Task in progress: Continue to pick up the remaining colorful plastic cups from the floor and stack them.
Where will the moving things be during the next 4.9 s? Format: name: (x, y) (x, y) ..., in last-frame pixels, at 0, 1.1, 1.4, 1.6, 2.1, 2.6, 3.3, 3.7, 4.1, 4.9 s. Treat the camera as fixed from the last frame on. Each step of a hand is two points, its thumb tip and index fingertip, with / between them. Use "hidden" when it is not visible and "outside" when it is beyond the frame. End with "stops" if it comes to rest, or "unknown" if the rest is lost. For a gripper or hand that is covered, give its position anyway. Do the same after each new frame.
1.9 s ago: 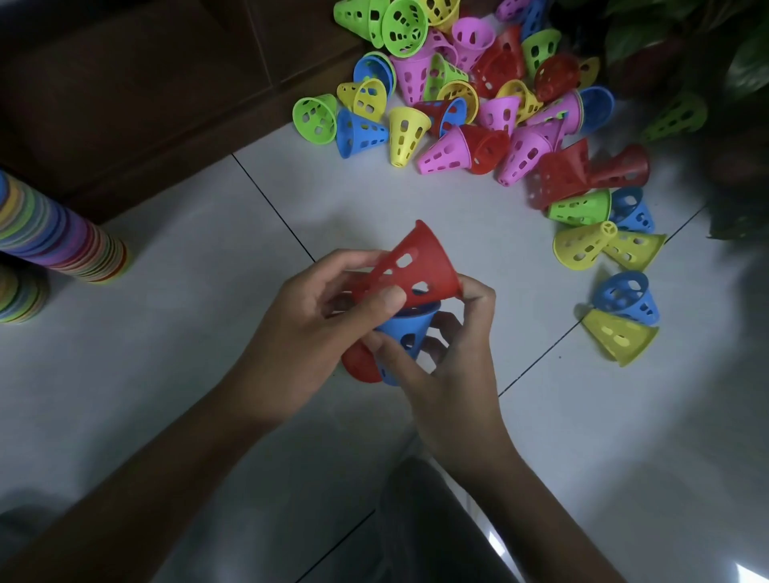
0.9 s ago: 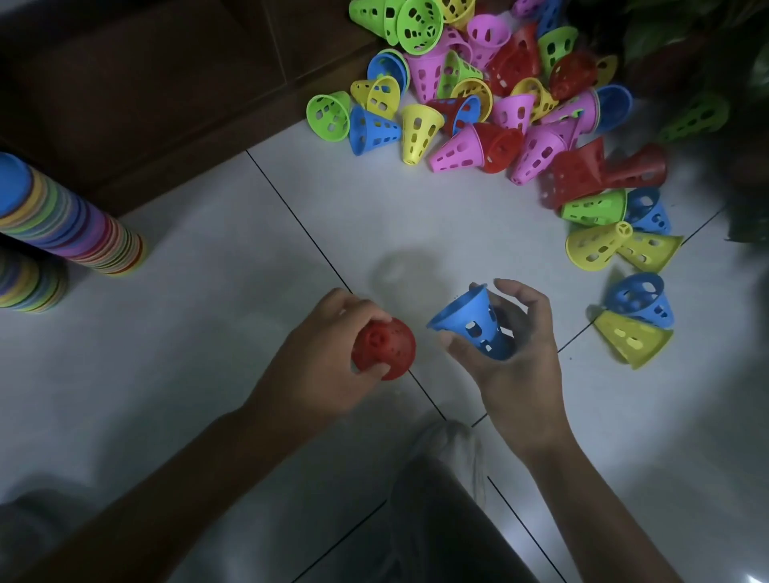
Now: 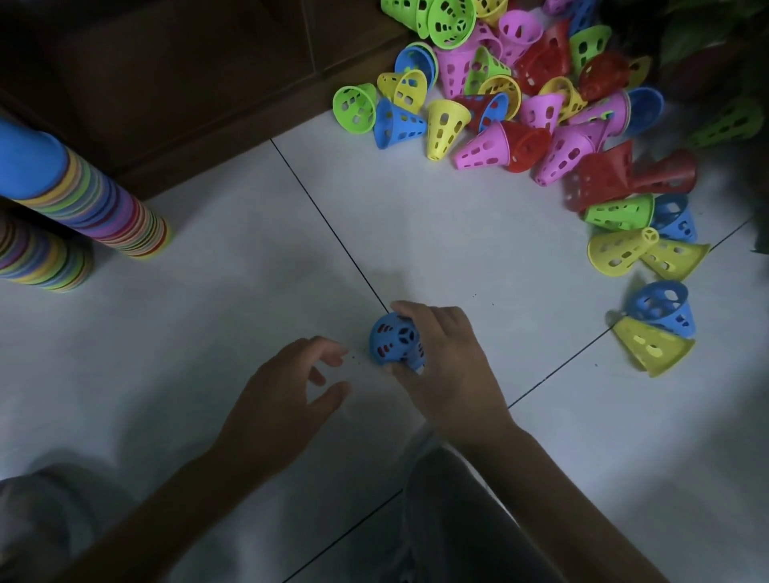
blue perforated cup: (395, 340) (418, 233) stops
nested red and blue cups: (484, 112) (484, 112) (484, 112) (484, 112) (484, 112) hidden hidden (482, 132) (482, 113) (413, 166)
nested red and yellow cups: (500, 93) (500, 93) (500, 93) (500, 93) (500, 93) (500, 93) (497, 99) (484, 105) (480, 75) (414, 123)
pink perforated cup: (603, 113) (603, 113) (603, 113) (603, 113) (603, 113) (603, 113) (603, 113) (603, 113) (630, 123) (628, 160)
red perforated cup: (613, 163) hidden hidden hidden hidden hidden hidden hidden hidden (605, 215)
red perforated cup: (595, 186) (595, 186) (595, 186) (595, 186) (595, 186) (595, 186) (595, 186) (564, 203) (516, 186) (516, 186)
green perforated cup: hidden hidden hidden hidden hidden hidden hidden hidden (647, 141) (610, 179)
red perforated cup: (526, 144) (526, 144) (526, 144) (526, 144) (526, 144) (527, 140) (509, 152) (498, 157) stops
pink perforated cup: (561, 156) (561, 156) (561, 156) (561, 156) (561, 156) (561, 156) (555, 167) (547, 165) (548, 146) (543, 142)
pink perforated cup: (585, 135) hidden hidden hidden hidden (600, 115) (581, 139) (583, 148) (597, 146) (598, 153)
left hand: (349, 380)/(347, 352) (381, 141)/(375, 127) (533, 44)/(523, 30) (616, 21)/(605, 7) (561, 90)/(565, 57) (547, 134)/(549, 64) (523, 153)/(525, 110) (510, 156)/(498, 128) (509, 111)/(505, 95) (442, 115)/(419, 126)
right hand: (388, 365)/(398, 306) (460, 233)/(495, 170) (690, 167)/(739, 90) (747, 128)/outside (667, 115)/(693, 71) (584, 132)/(628, 67) (559, 182)/(575, 120) (565, 176)/(578, 130) (584, 153)/(604, 127) (594, 172)/(631, 161)

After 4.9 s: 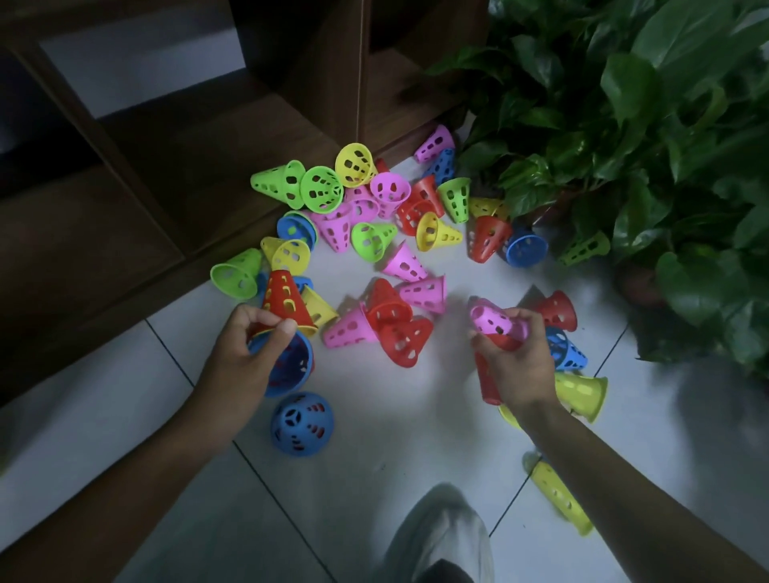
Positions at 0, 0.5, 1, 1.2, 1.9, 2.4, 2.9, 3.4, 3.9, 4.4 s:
nested red and blue cups: (284, 361) (276, 363) (247, 390) (228, 398) (202, 432) (202, 443) (192, 443) (198, 430) (289, 412) (285, 395)
nested red and yellow cups: (288, 301) (280, 296) (242, 321) (220, 328) (195, 361) (197, 369) (185, 371) (192, 352) (320, 321) (350, 342)
pink perforated cup: (496, 320) (512, 318) (405, 373) (356, 394) (254, 441) (176, 476) (176, 476) hidden hidden hidden
red perforated cup: (490, 370) (495, 370) (411, 441) (379, 466) (314, 490) (314, 435) (280, 418) (281, 427) (294, 449) (294, 449)
green perforated cup: (491, 328) (471, 362) (473, 368) stops
left hand: (296, 322)/(279, 328) (282, 316)/(262, 315) (211, 349)/(255, 342) (187, 359)/(236, 351) (161, 398)/(199, 379) (162, 411)/(195, 387) (149, 412)/(186, 389) (148, 395)/(190, 372) (292, 366)/(301, 313) (227, 327)/(289, 342)
right hand: (471, 330)/(501, 316) (503, 319)/(513, 317) (431, 373)/(408, 365) (394, 383)/(380, 374) (285, 444)/(291, 396) (263, 497)/(313, 363) (272, 453)/(283, 381) (267, 450)/(278, 381) (288, 338)/(289, 328) (340, 345)/(317, 345)

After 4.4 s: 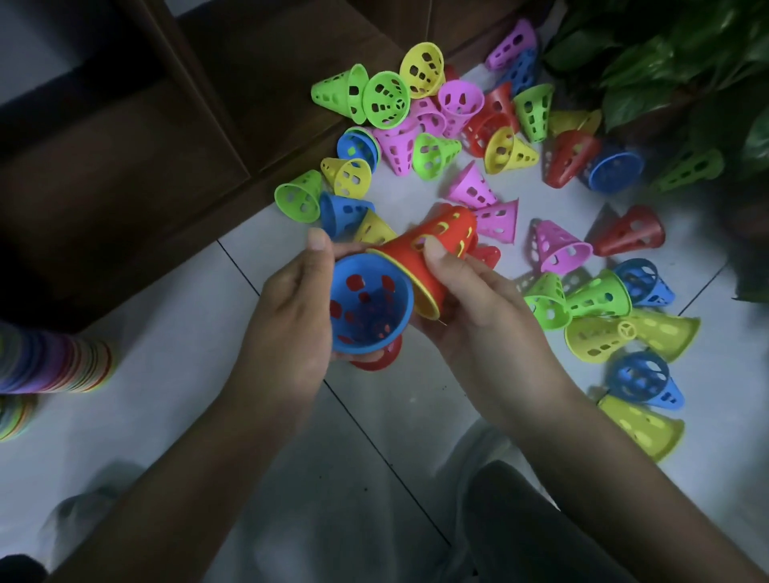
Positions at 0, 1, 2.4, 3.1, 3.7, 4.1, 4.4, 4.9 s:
nested red and blue cups: (368, 303) (341, 309) hidden hidden hidden hidden hidden hidden
nested red and yellow cups: (430, 255) (466, 284) (371, 340) (371, 340) (371, 340) (371, 340) (371, 340) hidden
pink perforated cup: (413, 255) (413, 255) (413, 255) (427, 262) (371, 236) (361, 280) (363, 276) (372, 340)
red perforated cup: (484, 256) (484, 256) (484, 256) (465, 270) (452, 280) (452, 274) (457, 263) (447, 292)
left hand: (319, 224)/(376, 246) (350, 293)/(319, 271) (358, 280)/(357, 273) (425, 286)/(423, 241) (381, 256)/(373, 239) (370, 310)/(349, 250) (374, 314)/(359, 250) (375, 358)/(372, 309)
right hand: (431, 250)/(400, 254) (488, 272)/(448, 271) (378, 345)/(393, 291) (472, 296)/(470, 245) (440, 309)/(457, 263) (441, 303)/(463, 253) (451, 287)/(472, 251) (427, 313)/(466, 263)

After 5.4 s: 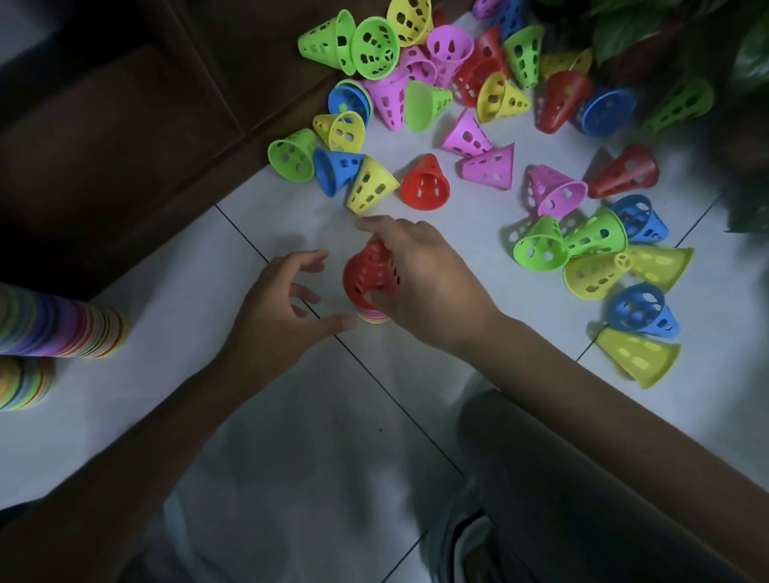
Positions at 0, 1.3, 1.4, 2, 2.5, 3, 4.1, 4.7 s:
yellow perforated cup: (371, 185) (381, 193) (372, 196) (333, 193) (380, 268) hidden hidden hidden
green perforated cup: (541, 245) (525, 255) (521, 261) (472, 242) (456, 208) (378, 249) (376, 285) (376, 285)
blue perforated cup: (336, 171) (336, 171) (336, 171) (336, 171) (336, 171) (336, 171) (345, 171) (322, 213)
red perforated cup: (424, 184) (424, 184) (424, 184) (424, 184) (424, 184) (424, 184) (430, 181) (436, 224)
left hand: (352, 317)/(328, 251) (381, 219)/(368, 192) (375, 218)/(355, 195) (336, 206)/(320, 162) (394, 281)/(384, 238) (315, 254)/(324, 241) (341, 208)/(334, 156) (345, 237)/(301, 220)
right hand: (375, 297)/(363, 224) (508, 272)/(525, 257) (507, 275)/(527, 265) (475, 228)/(498, 234) (454, 198)/(465, 191) (349, 293)/(383, 214) (423, 218)/(425, 169) (429, 248)/(450, 222)

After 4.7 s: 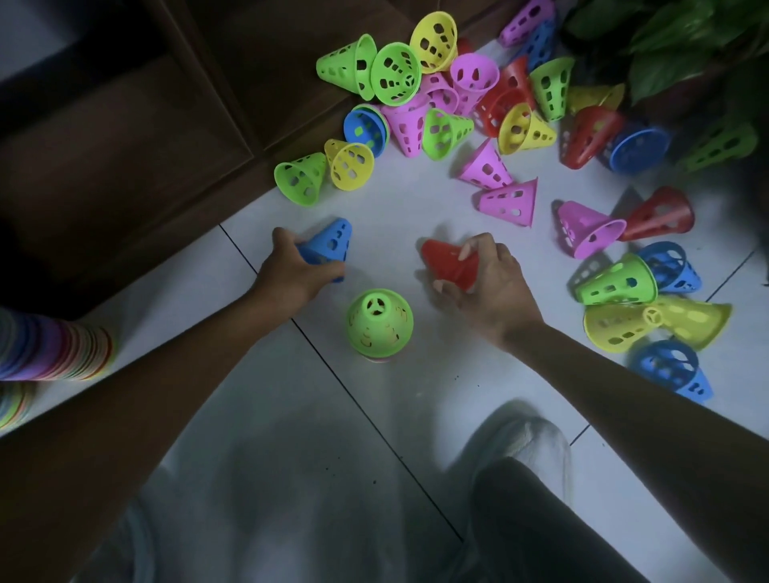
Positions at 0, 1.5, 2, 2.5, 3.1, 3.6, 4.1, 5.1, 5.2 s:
red perforated cup: (448, 262) (375, 305) (379, 321) (379, 321) (379, 321) (379, 321) (379, 321) hidden hidden
green perforated cup: (302, 178) (302, 178) (302, 178) (302, 178) (313, 201) (337, 202) (362, 208) (384, 339) (384, 339)
pink perforated cup: (485, 166) (485, 166) (485, 166) (485, 166) (485, 166) (477, 157) (468, 185) (439, 258) (438, 270)
pink perforated cup: (509, 202) (509, 202) (509, 202) (509, 202) (496, 204) (490, 205) (487, 229) (497, 345) (497, 354)
left hand: (350, 270)/(306, 248) (384, 378)/(345, 278) (313, 305)/(323, 276) (347, 208)/(331, 179) (326, 216)/(314, 198) (341, 210)/(325, 197) (380, 248)/(370, 219) (430, 304)/(471, 192) (420, 310)/(490, 219)
right hand: (440, 287)/(464, 261) (349, 359)/(381, 283) (376, 387)/(383, 280) (496, 248)/(504, 179) (483, 236)/(475, 176) (481, 230)/(468, 173) (476, 247)/(464, 218) (462, 388)/(454, 317) (465, 399)/(451, 325)

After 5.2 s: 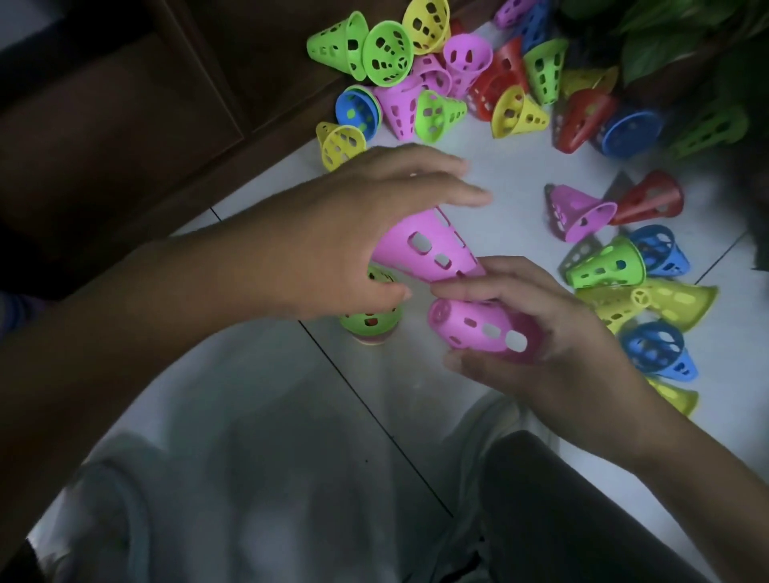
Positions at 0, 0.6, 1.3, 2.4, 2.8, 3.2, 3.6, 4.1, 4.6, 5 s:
pink perforated cup: (427, 246) (370, 291) hidden hidden hidden hidden hidden hidden hidden hidden
pink perforated cup: (484, 328) (516, 284) (366, 297) (363, 304) (363, 304) (363, 304) (363, 304) (363, 304) hidden hidden
yellow perforated cup: (340, 143) (340, 143) (340, 143) (340, 143) (347, 149) (348, 167) (340, 219) (327, 195) (368, 295) (364, 319)
pink perforated cup: (580, 213) (580, 213) (580, 213) (592, 197) (587, 196) (572, 209) (545, 220) (491, 236) (498, 188) (390, 239)
left hand: (408, 285)/(477, 193) (391, 326)/(377, 258) (298, 258)/(308, 247) (349, 185)/(334, 137) (354, 185)/(341, 136) (362, 167)/(345, 152) (353, 200)/(329, 192) (324, 186)/(336, 181) (378, 329)/(367, 265) (343, 311)/(347, 255)
right hand: (452, 371)/(438, 297) (511, 266)/(493, 252) (341, 319)/(352, 262) (548, 283)/(559, 217) (559, 262)/(580, 194) (565, 240)/(585, 208) (527, 243)/(562, 217) (502, 232)/(471, 239) (474, 218)/(457, 214) (359, 306)/(379, 231)

